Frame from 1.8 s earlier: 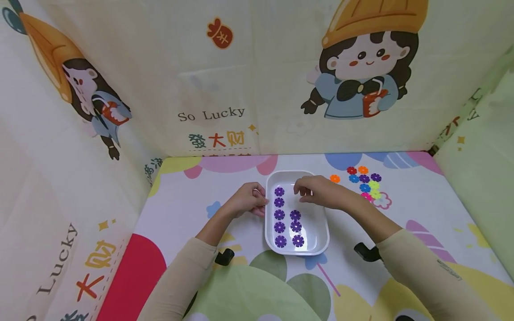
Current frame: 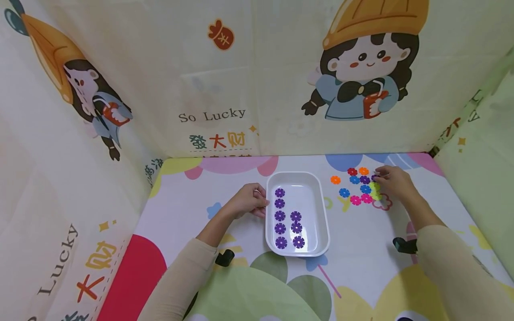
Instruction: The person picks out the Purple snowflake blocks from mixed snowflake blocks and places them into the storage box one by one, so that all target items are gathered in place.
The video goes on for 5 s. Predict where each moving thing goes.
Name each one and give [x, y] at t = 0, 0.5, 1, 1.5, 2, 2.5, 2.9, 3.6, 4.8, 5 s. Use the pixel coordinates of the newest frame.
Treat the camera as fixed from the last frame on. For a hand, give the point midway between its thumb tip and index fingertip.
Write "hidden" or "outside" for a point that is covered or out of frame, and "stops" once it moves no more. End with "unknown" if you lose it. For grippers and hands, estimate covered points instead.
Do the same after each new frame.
purple snowflake block: [375, 178] [376, 177] [377, 177] [379, 178] [374, 175] [352, 177] [331, 180] [303, 192] [294, 203] [294, 203]
right hand: [378, 176] [378, 178] [380, 179] [381, 177] [375, 176] [353, 177] [331, 180] [301, 193] [291, 204] [290, 204]

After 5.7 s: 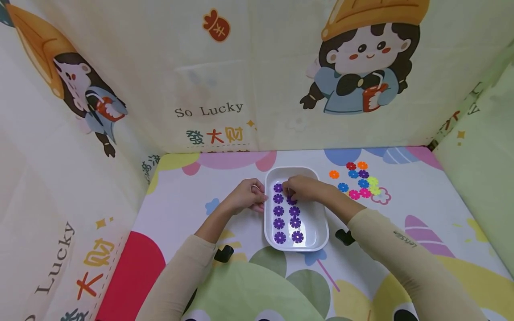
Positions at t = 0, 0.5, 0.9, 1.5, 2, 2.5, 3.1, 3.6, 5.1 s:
purple snowflake block: [364, 174] [364, 174] [364, 174] [364, 174] [364, 174] [364, 174] [364, 173] [365, 173] [327, 172]
right hand: [288, 200] [290, 195] [309, 186] [343, 180] [365, 173] [366, 173] [367, 174] [367, 173] [328, 171]

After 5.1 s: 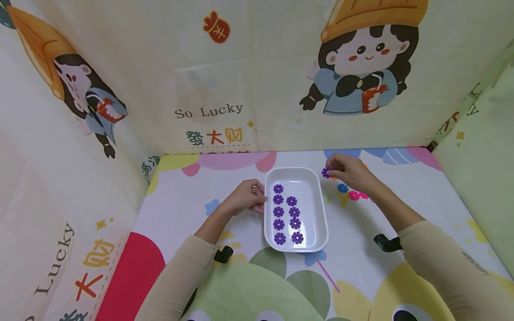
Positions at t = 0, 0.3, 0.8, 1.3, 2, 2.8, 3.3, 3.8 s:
purple snowflake block: [327, 173] [314, 176] [298, 180] [290, 185] [290, 188] stops
right hand: [327, 172] [314, 175] [298, 180] [290, 183] [290, 186] [291, 186] [290, 186] [295, 182]

